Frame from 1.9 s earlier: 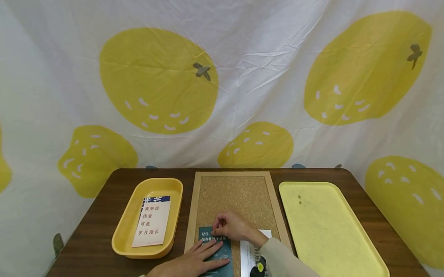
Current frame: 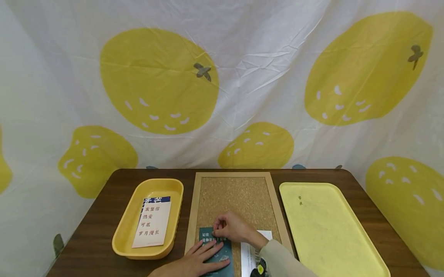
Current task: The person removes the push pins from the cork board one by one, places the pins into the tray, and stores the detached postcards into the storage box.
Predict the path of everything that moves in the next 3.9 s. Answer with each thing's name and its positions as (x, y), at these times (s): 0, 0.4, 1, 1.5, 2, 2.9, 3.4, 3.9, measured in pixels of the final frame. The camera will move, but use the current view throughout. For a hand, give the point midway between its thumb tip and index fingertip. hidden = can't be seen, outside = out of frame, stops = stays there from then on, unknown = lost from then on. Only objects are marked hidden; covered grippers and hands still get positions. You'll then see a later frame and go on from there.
small metal push pin: (214, 232) (214, 233) (215, 232) (215, 230) (216, 230) (218, 226) (221, 223) (228, 215)
right hand: (217, 228) (217, 228) (218, 228) (218, 227) (218, 226) (222, 222) (225, 218) (233, 211)

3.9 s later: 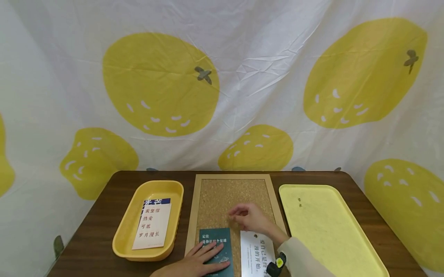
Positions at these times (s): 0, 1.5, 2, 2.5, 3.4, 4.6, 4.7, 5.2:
small metal push pin: (228, 216) (251, 209) (261, 207) (276, 208) (293, 210) (298, 212) stops
right hand: (233, 212) (254, 206) (263, 204) (275, 204) (292, 206) (296, 207) stops

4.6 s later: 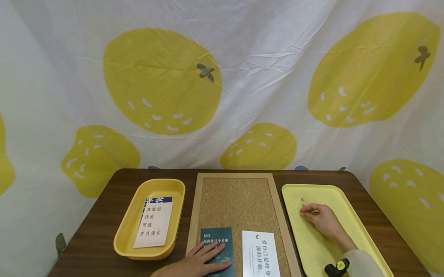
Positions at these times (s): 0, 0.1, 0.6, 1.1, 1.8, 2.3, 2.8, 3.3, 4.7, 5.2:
right hand: (299, 208) (298, 208) (298, 208) (299, 208) (295, 202) (288, 203) (280, 203) (272, 205) (244, 214) (232, 219)

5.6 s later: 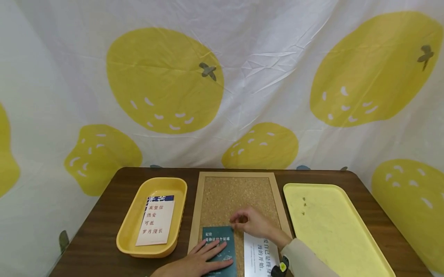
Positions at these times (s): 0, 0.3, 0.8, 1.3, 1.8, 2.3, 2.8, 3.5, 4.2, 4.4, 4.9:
right hand: (233, 219) (232, 220) (232, 222) (231, 223) (230, 222) (228, 222) (228, 227) stops

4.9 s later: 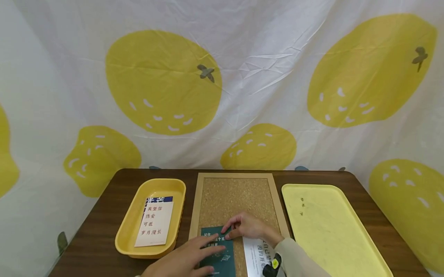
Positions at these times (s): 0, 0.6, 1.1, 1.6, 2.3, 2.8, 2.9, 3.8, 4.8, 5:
left hand: (222, 251) (209, 230) (190, 219) (168, 211) (147, 205) (139, 203) (138, 203) (142, 207) stops

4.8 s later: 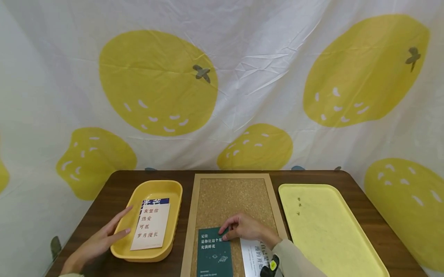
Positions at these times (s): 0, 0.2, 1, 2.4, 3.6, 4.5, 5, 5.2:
dark teal postcard: (214, 254) (215, 254) (216, 250) (210, 227) (177, 214) (165, 213) (162, 212) (160, 213)
right hand: (224, 230) (224, 230) (226, 223) (222, 203) (195, 193) (184, 191) (180, 191) (178, 191)

